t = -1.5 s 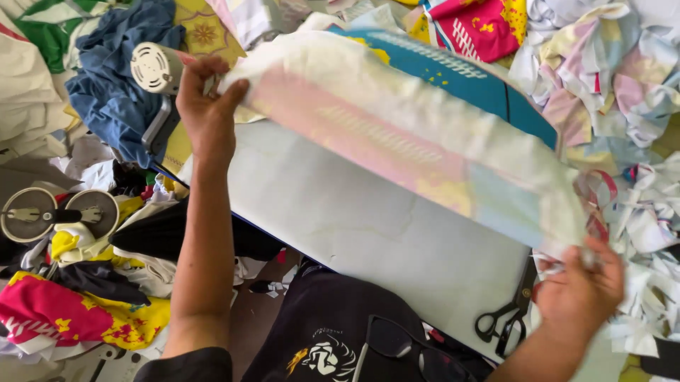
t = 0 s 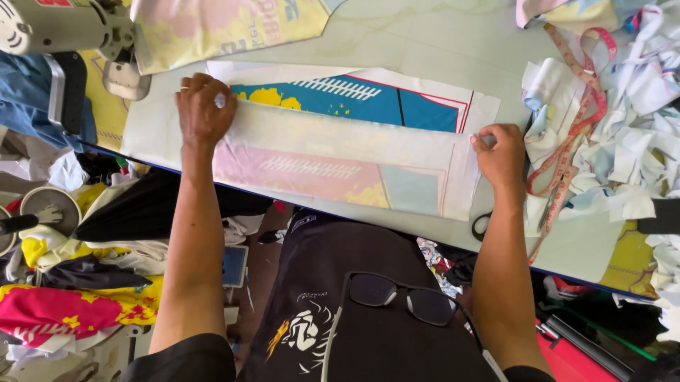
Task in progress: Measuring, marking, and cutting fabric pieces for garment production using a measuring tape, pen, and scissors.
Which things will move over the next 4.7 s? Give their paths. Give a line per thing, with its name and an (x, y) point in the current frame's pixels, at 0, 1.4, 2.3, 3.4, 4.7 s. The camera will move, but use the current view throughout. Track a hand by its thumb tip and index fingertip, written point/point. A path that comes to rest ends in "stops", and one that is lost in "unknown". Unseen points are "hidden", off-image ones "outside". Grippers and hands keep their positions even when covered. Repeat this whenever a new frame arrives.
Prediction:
white-bordered printed fabric panel: (345, 149) (344, 132) (355, 97) (343, 121) (349, 126)
left hand: (227, 94)/(226, 93) (205, 71)/(205, 72) outside (255, 126)/(240, 110) (213, 84)/(200, 79)
right hand: (475, 138)/(481, 135) (496, 131)/(492, 130) (515, 75)/(508, 68) (432, 141)/(442, 121) (483, 132)/(501, 129)

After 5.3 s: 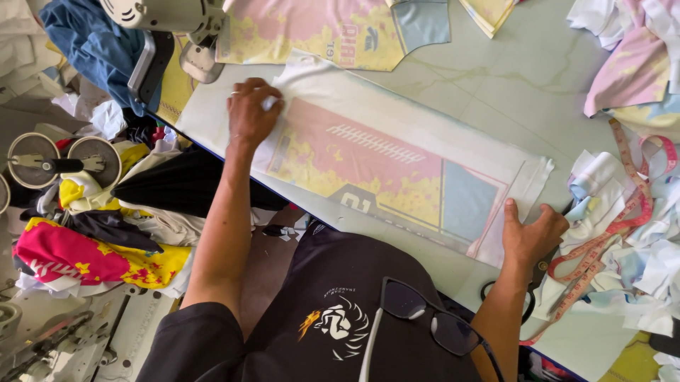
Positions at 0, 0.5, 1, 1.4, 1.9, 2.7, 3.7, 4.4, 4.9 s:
white-bordered printed fabric panel: (395, 161) (409, 115) stops
pink and yellow cut jersey piece: (329, 30) (343, 20) (368, 12) (408, 131) (383, 175) (380, 155) (380, 155) (376, 156) (374, 156)
left hand: (277, 99)/(276, 88) (260, 34)/(257, 28) outside (323, 115)/(325, 96) (305, 152)/(301, 128) (292, 98)/(281, 96) (294, 102)/(287, 97) (287, 94)/(281, 93) (284, 94)/(280, 92)
right hand: (513, 200)/(541, 206) (425, 66)/(431, 70) (442, 40)/(448, 46) (492, 188)/(510, 181) (460, 227)/(468, 222) (470, 216)/(483, 220) (473, 213)/(482, 220) (475, 213)/(485, 221) (478, 224)/(486, 224)

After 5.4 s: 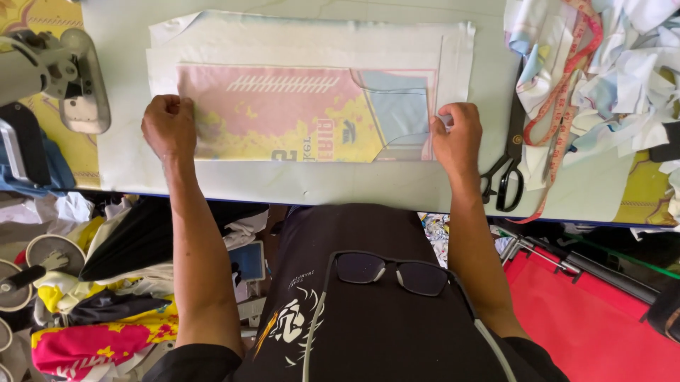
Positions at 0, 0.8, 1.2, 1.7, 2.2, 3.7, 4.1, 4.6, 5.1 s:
large black tailor scissors: (514, 149) (514, 149) (514, 149) (514, 149) (513, 143) (434, 204) (431, 228) (425, 196) (424, 195)
left hand: (185, 102)/(181, 102) (185, 105)/(182, 104) (168, 124)/(166, 123) (191, 149)/(183, 152) (347, 121)/(344, 99) (393, 73)/(393, 73) (409, 104)/(416, 81) stops
right hand: (433, 121)/(441, 116) (417, 103)/(426, 104) (411, 121)/(415, 122) (391, 145)/(396, 137) (486, 173)/(496, 173) (415, 238)/(426, 239) (419, 266)/(427, 270) (410, 227)/(422, 236) (406, 228)/(429, 245)

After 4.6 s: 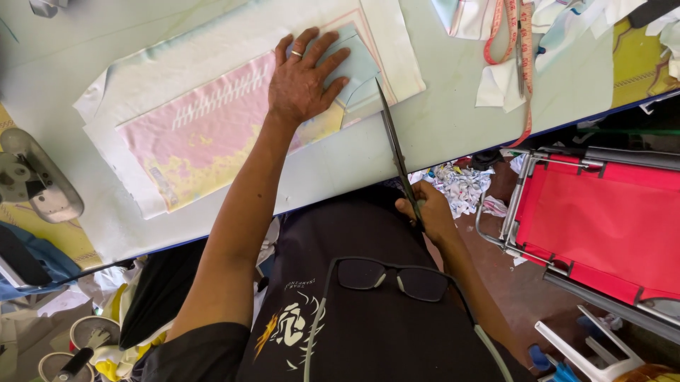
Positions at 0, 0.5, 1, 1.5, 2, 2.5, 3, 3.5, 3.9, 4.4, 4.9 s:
large black tailor scissors: (399, 161) (397, 161) (382, 147) (361, 142) (354, 135) (368, 128) (407, 133) (399, 101) (400, 101) (391, 88) (415, 61)
left hand: (346, 77)/(345, 50) (346, 77)/(344, 51) (345, 78)/(342, 52) (339, 78)/(335, 53) (339, 79)/(335, 52) (342, 77)/(337, 50) (342, 74)/(339, 46) (339, 71)/(328, 53) (339, 72)/(328, 55) (339, 71)/(328, 55) (361, 85)/(347, 64)
right hand: (394, 198)/(410, 202) (392, 200)/(419, 208) (368, 181)/(387, 196) (345, 172)/(362, 194) (343, 166)/(348, 188) (352, 166)/(366, 186) (411, 170)/(424, 182) (413, 135)/(435, 145) (413, 137)/(433, 149) (399, 124)/(429, 129) (452, 86)/(463, 94)

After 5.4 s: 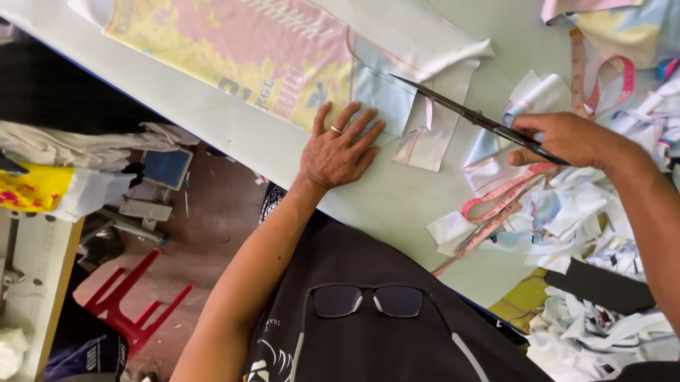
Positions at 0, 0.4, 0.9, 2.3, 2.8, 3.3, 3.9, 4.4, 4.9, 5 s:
large black tailor scissors: (476, 119) (470, 108) (445, 99) (383, 121) (354, 116) (360, 104) (415, 95) (401, 54) (391, 44) (394, 42)
right hand: (504, 160)/(509, 142) (499, 150)/(522, 139) (468, 144)/(504, 125) (368, 164)/(399, 170) (330, 157)/(354, 173) (348, 150)/(363, 159) (421, 143)/(440, 145) (420, 100)/(445, 96) (410, 93)/(445, 81) (412, 93)/(449, 84)

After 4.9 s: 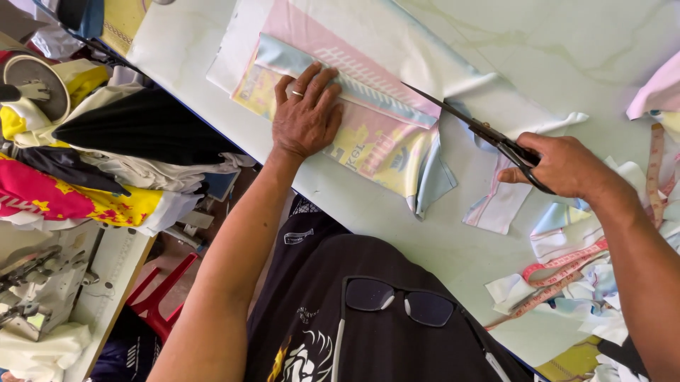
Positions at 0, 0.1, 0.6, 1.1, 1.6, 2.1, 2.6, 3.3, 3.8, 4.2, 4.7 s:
large black tailor scissors: (483, 132) (486, 130) (485, 127) (464, 111) (433, 94) (403, 78) (381, 57) (342, 28) (323, 18) (498, 82) (554, 251)
long white fabric offcut: hidden hidden hidden hidden hidden hidden hidden hidden hidden (502, 114) (603, 177)
left hand: (340, 103)/(335, 88) (340, 104)/(336, 89) (339, 105)/(336, 90) (340, 103)/(337, 88) (340, 102)/(338, 86) (337, 103)/(335, 87) (339, 103)/(336, 86) (339, 103)/(335, 84) (337, 103)/(333, 85) (337, 105)/(333, 86) (418, 183)/(425, 169)
right hand: (498, 177)/(533, 171) (499, 177)/(536, 174) (499, 171)/(531, 165) (475, 156)/(514, 146) (444, 140)/(493, 129) (413, 129)/(457, 111) (388, 113)/(435, 90) (349, 77)/(400, 65) (326, 64)/(370, 52) (483, 133)/(509, 136) (515, 274)/(525, 285)

